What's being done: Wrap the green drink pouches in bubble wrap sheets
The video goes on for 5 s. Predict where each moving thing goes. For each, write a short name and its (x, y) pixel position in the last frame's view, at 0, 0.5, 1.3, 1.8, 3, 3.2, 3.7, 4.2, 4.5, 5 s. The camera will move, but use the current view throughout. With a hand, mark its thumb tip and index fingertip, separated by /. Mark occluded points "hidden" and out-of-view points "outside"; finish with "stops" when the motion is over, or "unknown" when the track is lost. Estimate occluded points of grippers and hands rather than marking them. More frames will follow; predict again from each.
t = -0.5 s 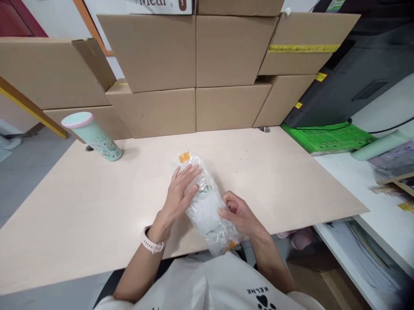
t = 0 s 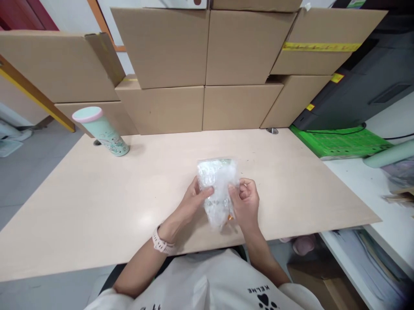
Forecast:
green and white drink pouch: (218, 183) (211, 182) (215, 171) (206, 187) (227, 184) (227, 184) (200, 188) (203, 187) (207, 184) (218, 180)
clear bubble wrap sheet: (218, 189) (213, 187) (216, 169) (220, 177) (266, 159) (256, 167) (246, 172) stops
left hand: (212, 188)/(214, 175) (210, 192)/(212, 172) (205, 185)/(199, 166) (209, 189)/(200, 167) (209, 191)/(207, 176) (215, 194)/(215, 180) (190, 177)/(182, 168) (200, 178)/(199, 176) (201, 179)/(201, 176) (190, 181)/(181, 169)
right hand: (230, 186)/(236, 185) (210, 192)/(207, 173) (228, 183)/(228, 171) (231, 182)/(223, 179) (313, 155)/(331, 136) (252, 175)/(246, 171) (206, 208)/(199, 191) (201, 215)/(204, 180) (209, 199)/(208, 179) (225, 184)/(224, 189)

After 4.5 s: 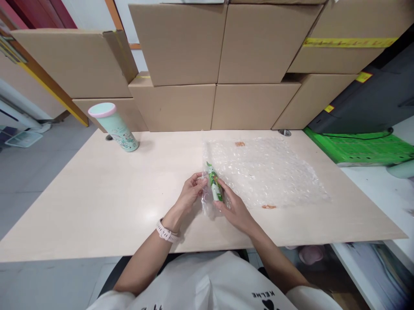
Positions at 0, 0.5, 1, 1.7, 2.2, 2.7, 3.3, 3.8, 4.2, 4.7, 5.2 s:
green and white drink pouch: (214, 183) (225, 181) (214, 186) (212, 184) (208, 187) (217, 190) (221, 187) (219, 187) (226, 186) (224, 183) (222, 182)
clear bubble wrap sheet: (259, 173) (255, 173) (254, 173) (253, 173) (254, 173) (252, 175) (255, 176) (253, 177) (251, 185) (243, 176) (226, 174)
left hand: (209, 179)/(208, 175) (197, 179)/(188, 167) (199, 181)/(191, 168) (198, 179)/(192, 171) (200, 182)/(193, 172) (201, 175)/(200, 165) (227, 204)/(238, 193) (215, 186)/(209, 174) (228, 203)/(234, 192) (233, 210)/(239, 195) unknown
right hand: (216, 200)/(216, 178) (233, 185)/(232, 190) (220, 192)/(218, 193) (217, 193)/(215, 193) (217, 194)/(216, 181) (221, 194)/(212, 185) (237, 187)/(233, 186) (225, 190)/(223, 187) (229, 190)/(226, 198) unknown

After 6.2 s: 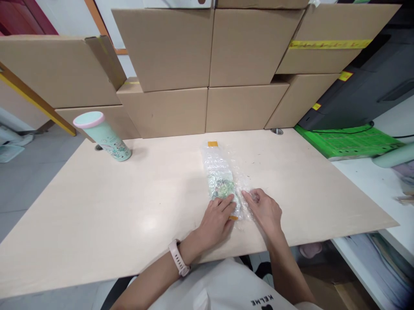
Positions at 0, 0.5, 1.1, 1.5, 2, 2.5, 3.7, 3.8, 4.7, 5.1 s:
green and white drink pouch: (223, 189) (220, 188) (219, 188) (215, 216) (222, 205) (216, 195) (219, 198) (215, 194) stops
clear bubble wrap sheet: (223, 181) (220, 179) (218, 179) (206, 205) (226, 210) (218, 201) (219, 202) (216, 198) (224, 191) (244, 177)
left hand: (231, 218)/(242, 205) (230, 217)/(239, 191) (234, 217)/(234, 209) (217, 197)/(220, 180) (201, 192)/(211, 177) (210, 193)/(212, 182) (205, 186)/(200, 173) (205, 187)/(198, 176) (208, 188)/(214, 179) (200, 188)/(193, 177)
right hand: (245, 193)/(250, 196) (241, 196)/(233, 198) (225, 194)/(233, 189) (218, 211)/(225, 202) (235, 205)/(245, 201) (227, 200)/(237, 182) (222, 195)/(223, 178) (218, 200)/(222, 180) (230, 186)/(228, 169) (283, 176)/(284, 160)

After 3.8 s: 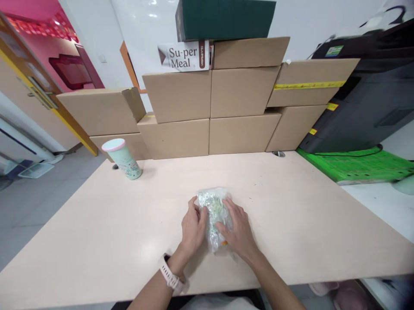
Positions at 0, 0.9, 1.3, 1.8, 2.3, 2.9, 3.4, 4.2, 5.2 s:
green and white drink pouch: (215, 214) (215, 218) (216, 216) (204, 220) (197, 212) (227, 212) (222, 211) (204, 224) (205, 214)
clear bubble wrap sheet: (215, 218) (223, 210) (242, 197) (242, 211) (239, 210) (242, 200) (242, 198) (240, 199) (231, 196)
left hand: (205, 206)/(200, 195) (207, 207)/(214, 198) (201, 207)/(195, 195) (196, 199)/(198, 196) (215, 227)/(219, 219) (201, 233)/(202, 233) (203, 251)/(208, 240) (187, 233)/(182, 220) (214, 246)/(218, 232)
right hand: (217, 220)/(221, 199) (226, 205)/(227, 189) (279, 197)/(279, 182) (237, 212)/(217, 213) (231, 230)/(226, 224) (260, 203)/(255, 205) (226, 213)/(234, 210) (209, 226)/(207, 212) (217, 221)/(205, 225)

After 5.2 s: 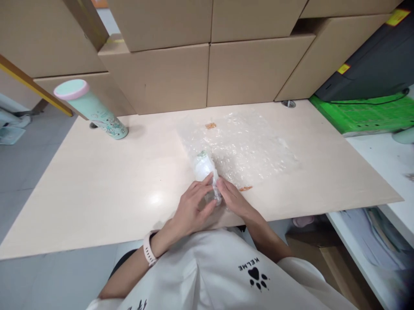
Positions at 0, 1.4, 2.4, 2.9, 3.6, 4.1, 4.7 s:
green and white drink pouch: (206, 172) (222, 170) (223, 170) (232, 166) (231, 168) stops
left hand: (216, 200)/(220, 188) (237, 197)/(238, 178) (219, 182)/(210, 164) (242, 195)/(243, 180) (241, 191)/(250, 184) (235, 195)/(248, 171) (235, 195)/(252, 187)
right hand: (219, 177)/(206, 182) (229, 186)/(225, 187) (228, 180)/(225, 170) (233, 187)/(225, 184) (258, 179)/(257, 179) (252, 179)/(247, 182) (254, 178)/(250, 177)

